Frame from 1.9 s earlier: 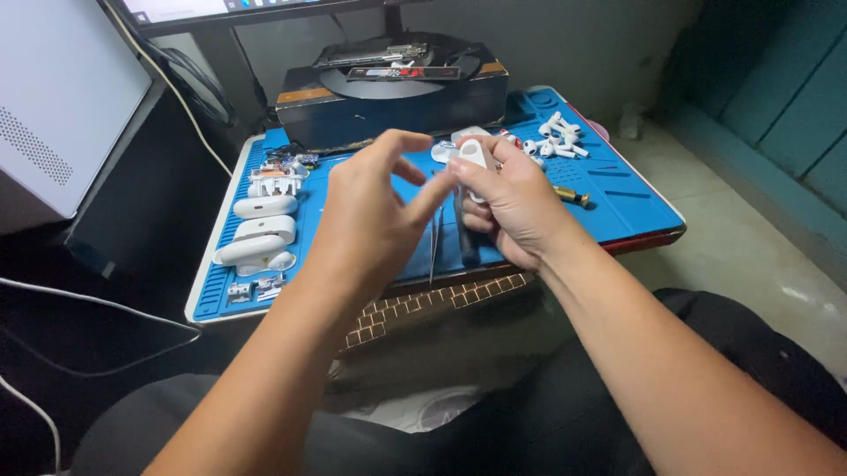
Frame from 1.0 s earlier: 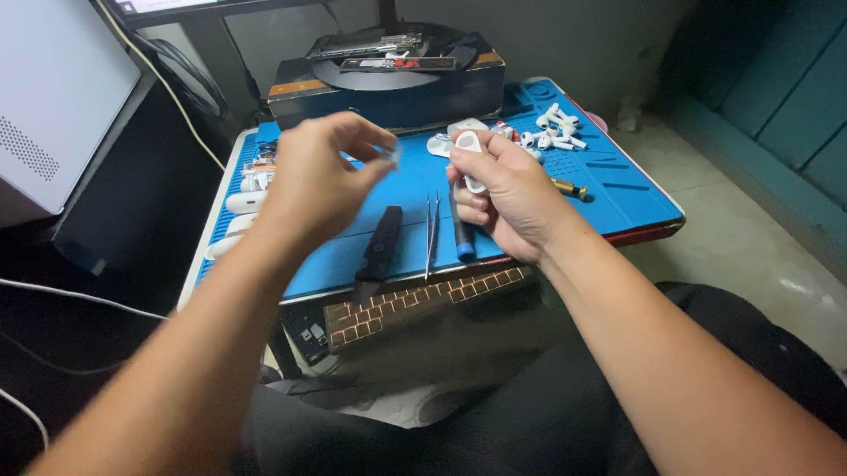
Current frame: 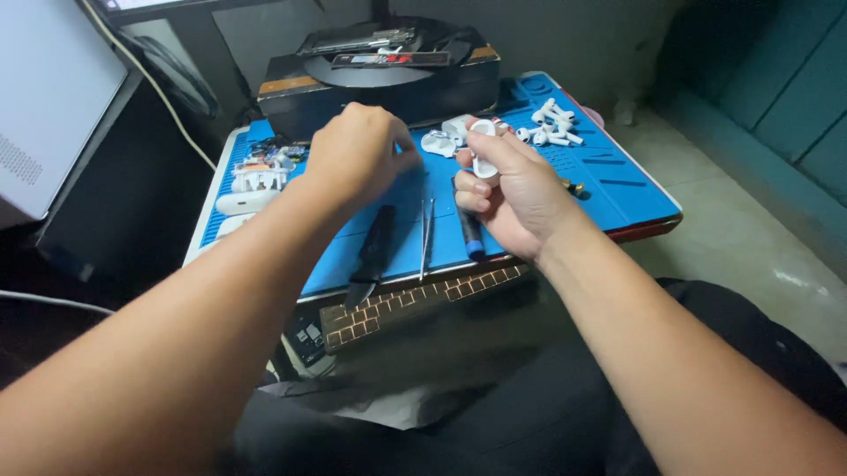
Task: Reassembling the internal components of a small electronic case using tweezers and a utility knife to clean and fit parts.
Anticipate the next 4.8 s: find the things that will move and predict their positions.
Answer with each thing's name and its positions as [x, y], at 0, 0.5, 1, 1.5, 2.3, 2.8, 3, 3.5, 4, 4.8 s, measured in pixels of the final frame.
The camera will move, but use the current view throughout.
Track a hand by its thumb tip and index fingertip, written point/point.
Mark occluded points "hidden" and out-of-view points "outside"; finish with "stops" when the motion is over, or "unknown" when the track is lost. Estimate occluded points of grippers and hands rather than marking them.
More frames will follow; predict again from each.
white earbud charging case body: [483, 144] [483, 145] [482, 145] [481, 150] [472, 149] [478, 148] [478, 149] [499, 154] [477, 137] [418, 175]
black-handled pry knife: [371, 254] [371, 254] [371, 254] [371, 254] [371, 254] [371, 254] [371, 254] [378, 245] [385, 237] [317, 188]
metal tweezers: [426, 237] [426, 237] [426, 237] [426, 237] [426, 237] [426, 237] [426, 237] [434, 208] hidden hidden
left hand: [405, 156]/[407, 152] [341, 142]/[343, 134] [392, 166]/[388, 163] [339, 130]/[351, 131] [405, 176]/[389, 178] [345, 152]/[329, 157] [346, 145]/[331, 149] [437, 225]/[406, 246] [378, 214]/[331, 211] [330, 192]/[304, 179]
right hand: [463, 132]/[470, 128] [464, 134]/[469, 127] [466, 129]/[466, 125] [486, 131]/[463, 123] [484, 134]/[457, 115] [490, 134]/[463, 116] [489, 131]/[465, 111] [514, 142]/[502, 119] [499, 129]/[475, 106] [438, 147]/[432, 141]

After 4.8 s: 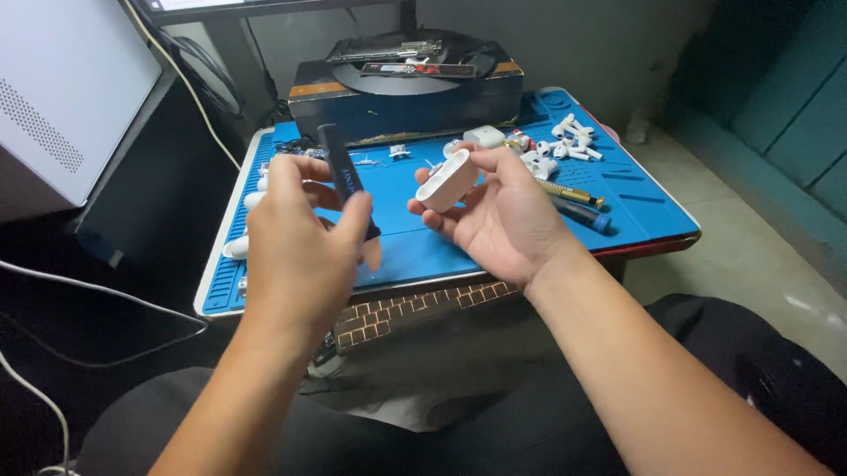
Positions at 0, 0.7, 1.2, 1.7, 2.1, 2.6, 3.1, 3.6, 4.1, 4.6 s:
white earbud charging case body: [446, 181] [438, 194] [440, 197] [444, 193] [447, 178] [443, 192] stops
black-handled pry knife: [348, 189] [356, 158] [365, 158] [393, 195] [421, 228] [355, 177] [367, 163] [380, 168] [375, 146] [390, 163]
left hand: [364, 193]/[339, 179] [387, 162]/[380, 152] [394, 162]/[385, 157] [431, 187]/[412, 188] [440, 212]/[431, 219] [390, 172]/[386, 165] [406, 160]/[375, 169] [418, 164]/[381, 180] [416, 148]/[390, 144] [428, 163]/[411, 164]
right hand: [469, 155]/[461, 149] [448, 157]/[399, 179] [443, 162]/[403, 185] [456, 152]/[436, 215] [460, 152]/[425, 178] [457, 156]/[433, 182] [452, 161]/[409, 175] [450, 174]/[425, 182] [450, 168]/[434, 196] [449, 182]/[445, 212]

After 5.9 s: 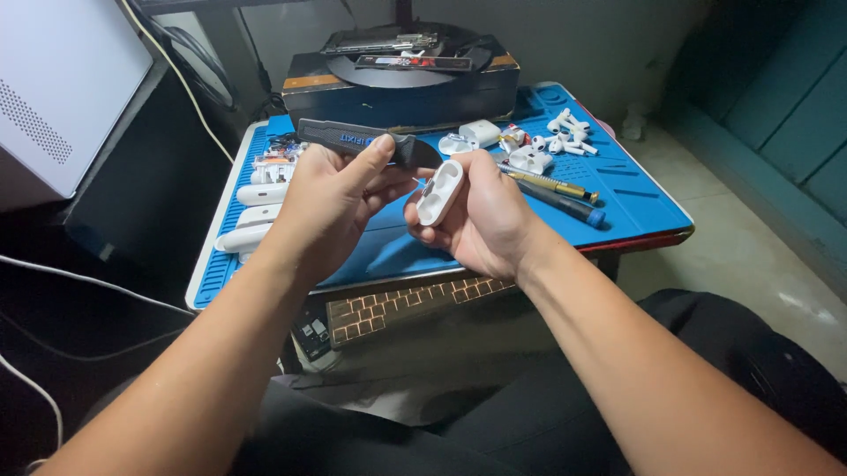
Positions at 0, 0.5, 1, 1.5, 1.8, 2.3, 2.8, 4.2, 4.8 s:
black-handled pry knife: [364, 143] [369, 148] [372, 150] [375, 151] [377, 152] [385, 165] [386, 150] [344, 181] [358, 187]
left hand: [393, 141]/[391, 166] [393, 142]/[414, 154] [395, 145]/[417, 151] [398, 145]/[423, 157] [403, 143]/[406, 146] [431, 156]/[401, 169] [424, 149]/[392, 162] [385, 175]/[378, 178] [398, 180]/[378, 185]
right hand: [446, 165]/[412, 177] [448, 165]/[409, 182] [453, 162]/[412, 182] [462, 157]/[414, 181] [458, 154]/[420, 172] [450, 163]/[428, 187] [442, 166]/[433, 182] [457, 142]/[430, 178] [457, 147]/[433, 178]

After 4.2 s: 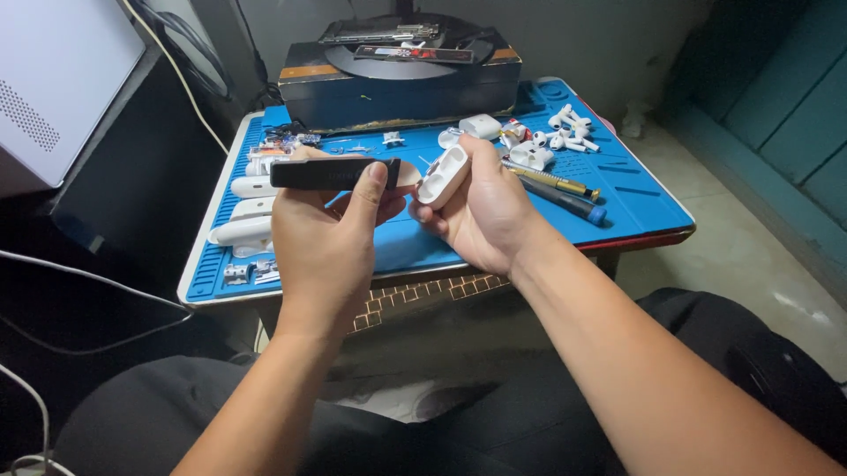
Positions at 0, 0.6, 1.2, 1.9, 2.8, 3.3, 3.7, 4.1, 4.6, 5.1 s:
white earbud charging case body: [443, 176] [445, 179] [449, 176] [452, 178] [465, 176] [456, 177] [459, 178] [458, 177] [458, 180] [470, 182]
black-handled pry knife: [341, 173] [356, 180] [361, 177] [366, 164] [366, 164] [373, 170] [402, 197] [412, 212] [353, 175] [370, 170]
left hand: [383, 168]/[376, 171] [397, 173]/[376, 178] [402, 170]/[378, 184] [399, 167]/[384, 168] [400, 151]/[393, 164] [409, 166]/[386, 171] [421, 187]/[407, 194] [428, 194]/[416, 211] [391, 167]/[380, 175] [406, 159]/[400, 165]
right hand: [458, 136]/[430, 172] [458, 140]/[432, 172] [464, 142]/[437, 169] [467, 139]/[440, 167] [476, 147]/[463, 170] [471, 143]/[459, 165] [474, 148]/[459, 167] [474, 146]/[458, 165] [474, 150]/[457, 168] [474, 155]/[459, 167]

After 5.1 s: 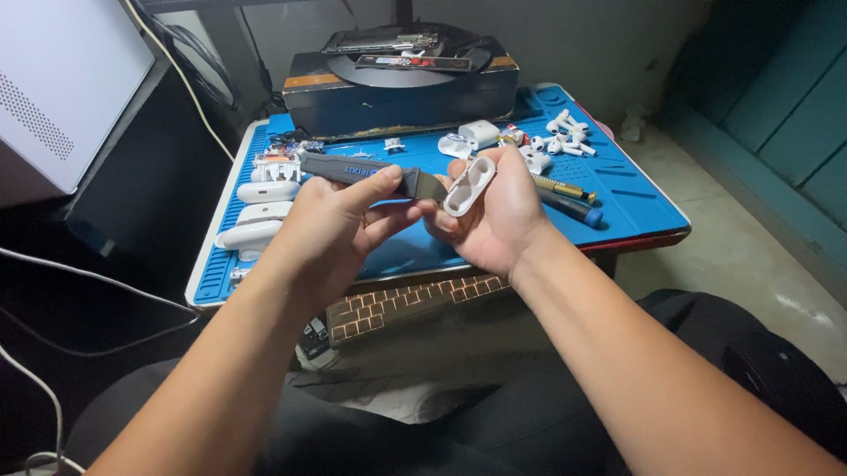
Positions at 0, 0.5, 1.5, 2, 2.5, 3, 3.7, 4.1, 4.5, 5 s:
white earbud charging case body: [468, 186] [481, 188] [483, 189] [477, 190] [480, 191] [473, 190] [472, 189] [469, 187] [445, 182] [443, 186]
black-handled pry knife: [371, 176] [384, 176] [393, 183] [399, 183] [390, 176] [396, 204] [379, 180] [371, 175] [312, 194] [357, 192]
left hand: [405, 165]/[400, 171] [420, 165]/[418, 171] [424, 172]/[425, 184] [435, 189]/[411, 195] [432, 179]/[427, 179] [445, 192]/[411, 213] [411, 177]/[430, 193] [411, 172]/[409, 185] [356, 185]/[352, 169] [401, 182]/[391, 174]
right hand: [472, 160]/[458, 172] [485, 157]/[467, 171] [488, 154]/[468, 171] [489, 159]/[471, 167] [488, 159]/[468, 168] [489, 158]/[469, 173] [481, 161]/[464, 175] [476, 158]/[463, 173] [471, 126]/[436, 155] [452, 132]/[425, 164]

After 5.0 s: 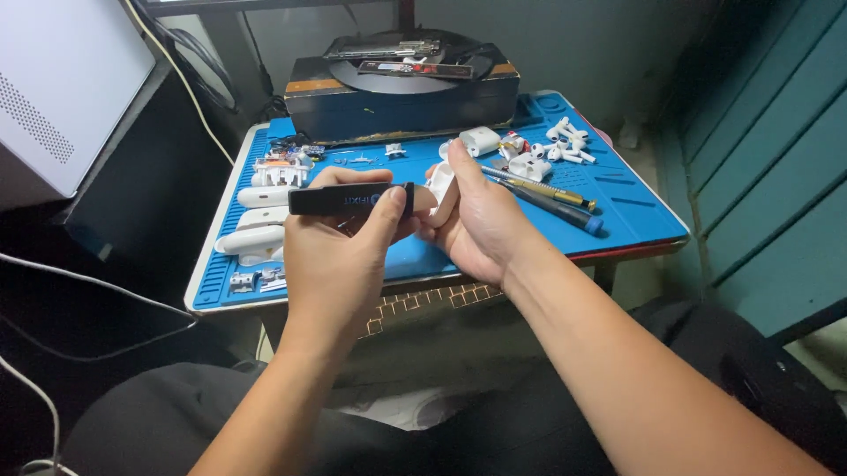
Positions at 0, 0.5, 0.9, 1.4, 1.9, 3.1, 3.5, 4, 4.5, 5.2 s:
white earbud charging case body: [443, 193] [441, 194] [440, 195] [440, 192] [440, 191] [427, 198] [429, 198] [433, 195] [431, 195] [425, 199]
black-handled pry knife: [359, 200] [373, 199] [366, 187] [411, 247] [441, 276] [345, 201] [358, 212] [417, 288] [420, 296] [363, 209]
left hand: [403, 190]/[393, 182] [417, 194]/[406, 190] [403, 185]/[396, 180] [425, 231]/[426, 230] [459, 262]/[452, 243] [393, 197]/[390, 191] [400, 212]/[393, 198] [442, 256]/[439, 249] [443, 253]/[435, 252] [404, 213]/[401, 199]
right hand: [452, 139]/[425, 171] [454, 143]/[429, 174] [453, 143]/[432, 173] [463, 143]/[436, 171] [472, 144]/[434, 176] [445, 139]/[419, 171] [449, 144]/[424, 174] [470, 148]/[434, 179] [476, 152]/[431, 184] [449, 146]/[423, 177]

